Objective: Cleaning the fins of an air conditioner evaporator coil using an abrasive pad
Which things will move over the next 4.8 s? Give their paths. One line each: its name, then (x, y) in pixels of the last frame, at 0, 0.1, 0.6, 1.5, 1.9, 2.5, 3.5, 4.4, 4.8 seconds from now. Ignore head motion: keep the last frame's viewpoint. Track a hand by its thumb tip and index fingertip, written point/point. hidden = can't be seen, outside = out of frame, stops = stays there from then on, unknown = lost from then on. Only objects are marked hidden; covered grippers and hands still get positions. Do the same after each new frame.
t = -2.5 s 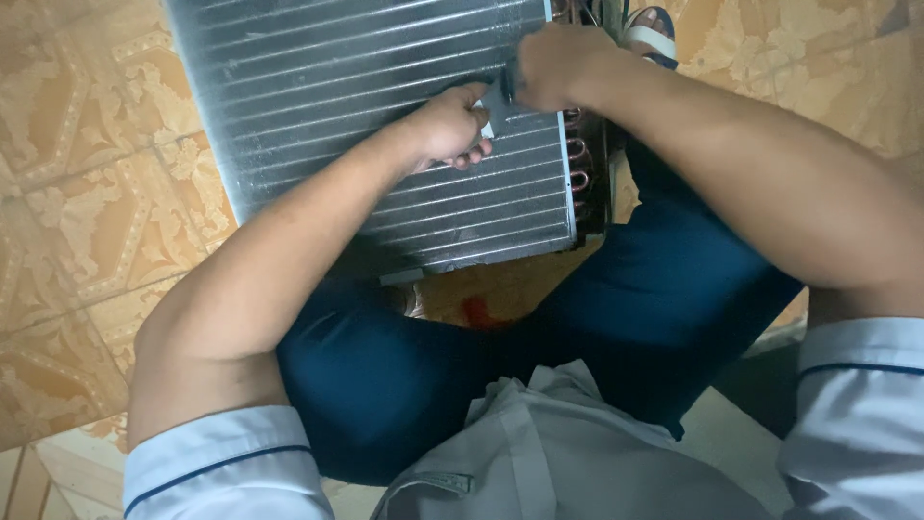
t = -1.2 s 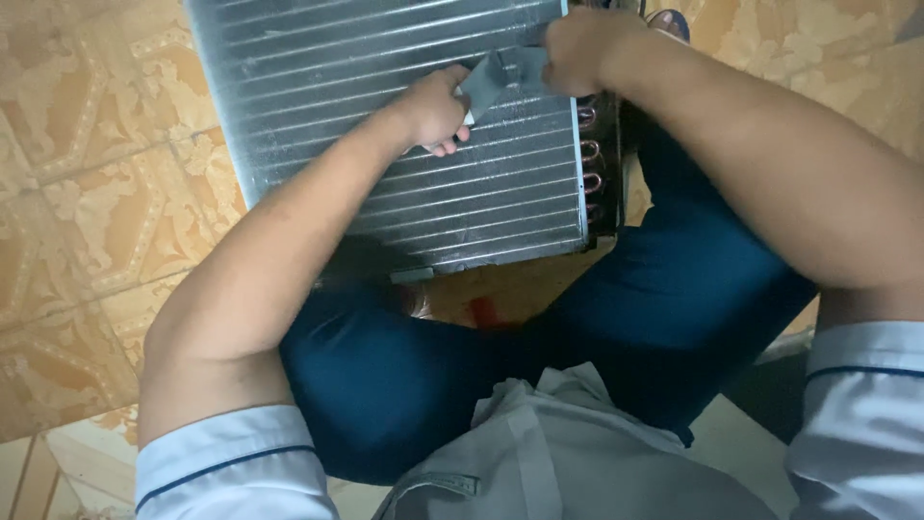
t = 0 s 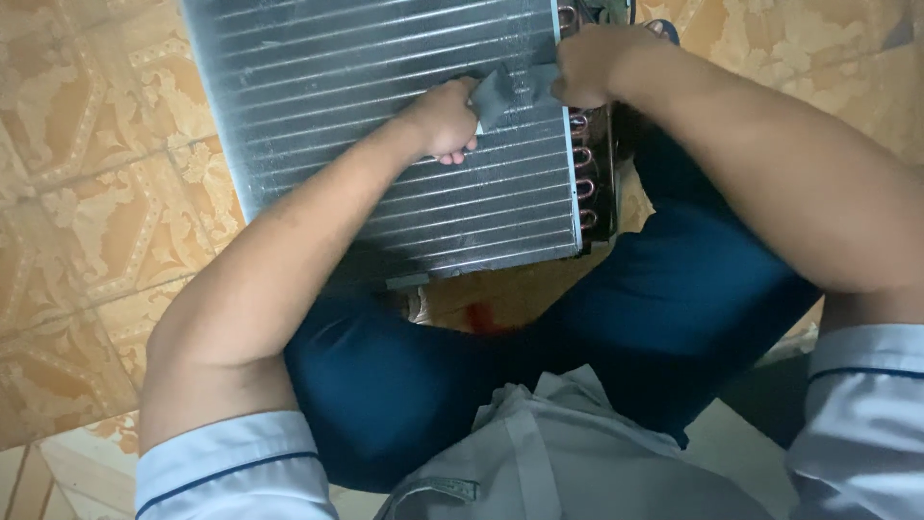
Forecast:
left hand: (462, 114)/(487, 92) (466, 115)/(487, 92) (466, 117)/(483, 107) (453, 122)/(484, 109) (469, 109)/(483, 105) (464, 118)/(484, 109) (461, 104)/(483, 97) (478, 109)/(494, 98) (483, 116)/(500, 107)
right hand: (561, 84)/(595, 94) (566, 85)/(594, 91) (555, 88)/(592, 85) (547, 91)/(579, 97) (544, 94)/(575, 98) (544, 96)/(576, 102) (536, 83)/(570, 89) (553, 94)/(582, 93) (554, 91)/(586, 97)

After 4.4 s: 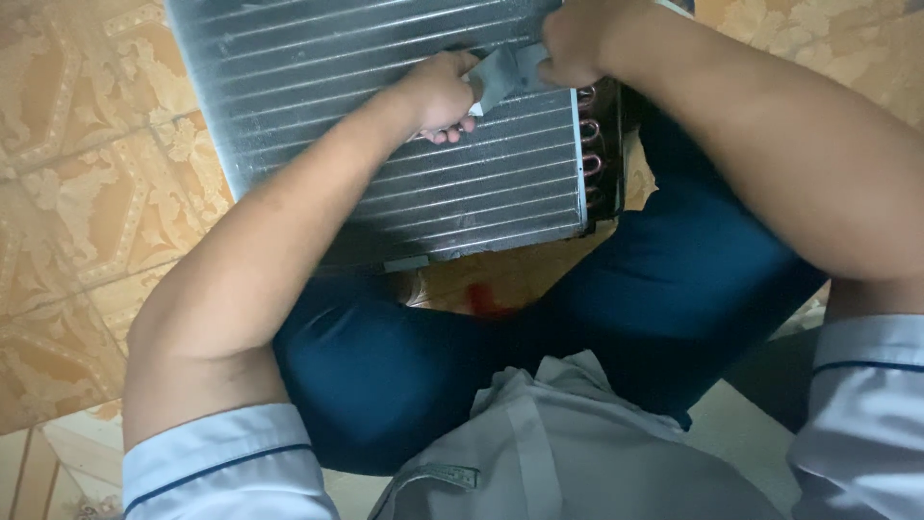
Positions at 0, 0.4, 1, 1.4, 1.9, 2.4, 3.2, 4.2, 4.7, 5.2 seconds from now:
grey abrasive pad strip: (508, 74) (510, 78) (510, 79) (508, 80) (503, 39) (505, 50) (510, 60) (516, 65) (517, 75) (512, 91)
left hand: (471, 84)/(489, 72) (476, 91)/(494, 82) (471, 96)/(495, 88) (467, 94)/(495, 80) (461, 66)/(478, 41) (460, 72)/(474, 55) (468, 79)/(477, 60) (472, 86)/(479, 76) (463, 129)/(479, 79) (465, 143)/(459, 106)
right hand: (551, 66)/(582, 65) (553, 63)/(586, 69) (550, 62)/(583, 71) (548, 65)/(578, 71) (545, 56)/(573, 58) (557, 68)/(574, 52) (569, 71)/(585, 60) (580, 79)/(598, 75) (590, 86)/(595, 73) (575, 103)/(568, 73)

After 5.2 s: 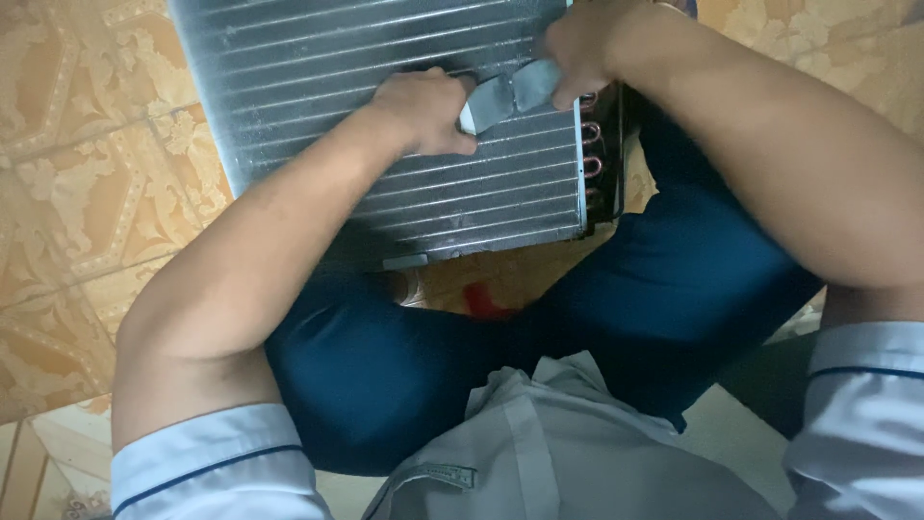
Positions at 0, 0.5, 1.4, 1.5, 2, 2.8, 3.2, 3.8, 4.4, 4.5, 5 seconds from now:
grey abrasive pad strip: (513, 94) (511, 96) (509, 97) (510, 98) (508, 99) (511, 99) (512, 98) (505, 68) (495, 44) (497, 50) (500, 57)
left hand: (465, 146)/(460, 108) (465, 144)/(473, 64) (467, 138)/(470, 81) (466, 138)/(472, 80) (464, 139)/(470, 81) (464, 140)/(471, 92) (469, 139)/(479, 82) (456, 114)/(446, 56) (461, 97)/(453, 47) (459, 80)/(456, 59) (451, 88)/(463, 65)
right hand: (575, 107)/(568, 76) (568, 115)/(570, 85) (564, 116)/(558, 75) (563, 115)/(563, 81) (564, 116)/(567, 88) (561, 116)/(568, 91) (558, 120)/(566, 92) (566, 89)/(567, 55) (555, 74)/(553, 21) (554, 74)/(546, 16) (554, 79)/(553, 40)

